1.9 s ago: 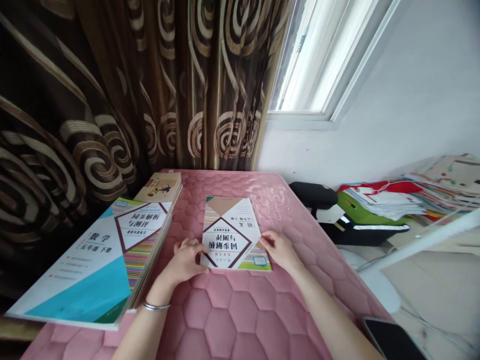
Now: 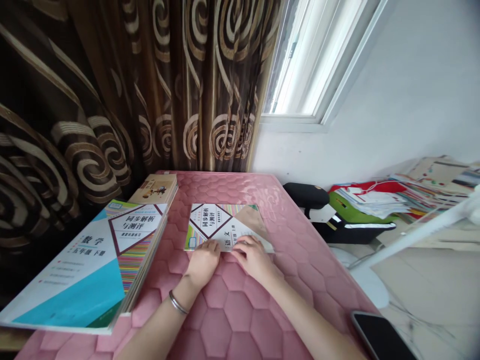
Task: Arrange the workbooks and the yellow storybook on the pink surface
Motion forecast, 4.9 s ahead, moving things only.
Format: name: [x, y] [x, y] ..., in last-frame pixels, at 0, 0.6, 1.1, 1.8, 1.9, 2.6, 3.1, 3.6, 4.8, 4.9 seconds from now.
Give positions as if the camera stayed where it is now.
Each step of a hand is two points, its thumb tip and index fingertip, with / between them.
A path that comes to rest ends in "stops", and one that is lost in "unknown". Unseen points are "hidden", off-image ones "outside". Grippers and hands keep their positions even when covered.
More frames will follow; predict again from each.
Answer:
white and tan Chinese workbook: [228, 227] [229, 227] [228, 227] [228, 227] [228, 227] [228, 228] [229, 227] [227, 231] [229, 238] [229, 238]
left hand: [215, 252]/[220, 250] [220, 251]/[223, 255] [188, 248]/[194, 250] [188, 250]/[195, 247] [196, 251]/[201, 248] [200, 250]/[205, 251] [189, 247]/[196, 250] [185, 247]/[193, 247] [210, 248]/[215, 244] [231, 270]/[232, 261]
right hand: [235, 249]/[232, 252] [229, 251]/[228, 253] [268, 250]/[264, 252] [271, 252]/[264, 252] [262, 252]/[260, 253] [255, 251]/[252, 253] [256, 238]/[257, 242] [231, 210]/[230, 207] [252, 237]/[249, 231] [251, 236]/[248, 232]

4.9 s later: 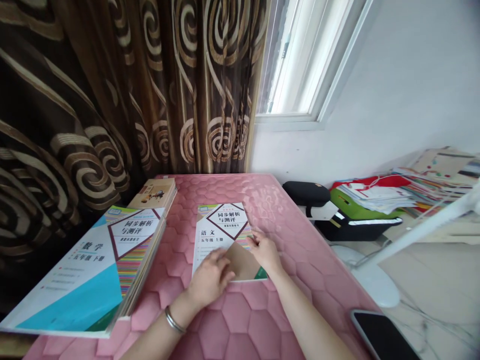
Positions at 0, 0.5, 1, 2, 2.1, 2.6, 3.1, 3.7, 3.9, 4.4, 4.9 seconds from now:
white and tan Chinese workbook: [227, 240] [226, 239] [224, 238] [225, 235] [224, 235] [224, 238] [218, 238] stops
left hand: [228, 271]/[229, 263] [228, 281]/[230, 265] [222, 277]/[227, 257] [199, 248]/[199, 241] [197, 248]/[197, 239] [195, 250]/[195, 244] [242, 265]/[244, 264] [240, 262]/[244, 269] [242, 264]/[245, 270] stops
right hand: [249, 237]/[246, 233] [252, 235]/[248, 232] [226, 259]/[227, 241] [250, 241]/[252, 245] [250, 242]/[255, 246] [248, 242]/[252, 247] [247, 246]/[247, 257] [247, 259]/[241, 258] [246, 259]/[242, 260] [249, 265]/[243, 261] [247, 260]/[244, 263]

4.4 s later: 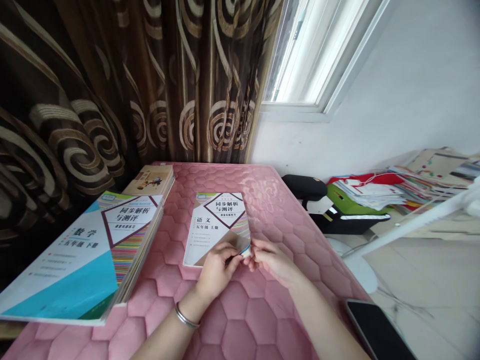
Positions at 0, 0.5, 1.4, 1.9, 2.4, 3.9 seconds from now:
white and tan Chinese workbook: [217, 227] [217, 227] [222, 229] [222, 232] [235, 210] [93, 257]
left hand: [242, 255]/[245, 260] [243, 257]/[246, 261] [191, 240]/[188, 239] [202, 237]/[204, 236] [196, 228]/[202, 227] [49, 256]/[56, 254]
right hand: [249, 255]/[243, 252] [247, 251]/[244, 254] [244, 236]/[248, 245] [247, 237]/[244, 237] [259, 228]/[254, 225] [123, 259]/[128, 264]

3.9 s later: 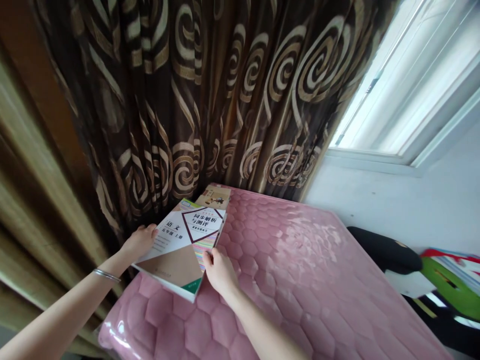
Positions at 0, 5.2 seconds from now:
white and tan Chinese workbook: [182, 243] [328, 270]
left hand: [157, 231]/[157, 232] [181, 230]/[180, 238]

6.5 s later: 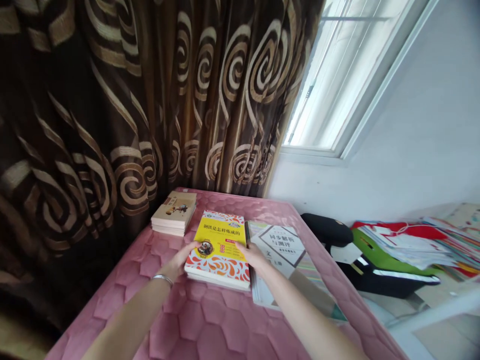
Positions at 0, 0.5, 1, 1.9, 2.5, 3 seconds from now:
left hand: [205, 244]/[210, 251] [204, 259]/[193, 245] [204, 279]/[194, 248] stops

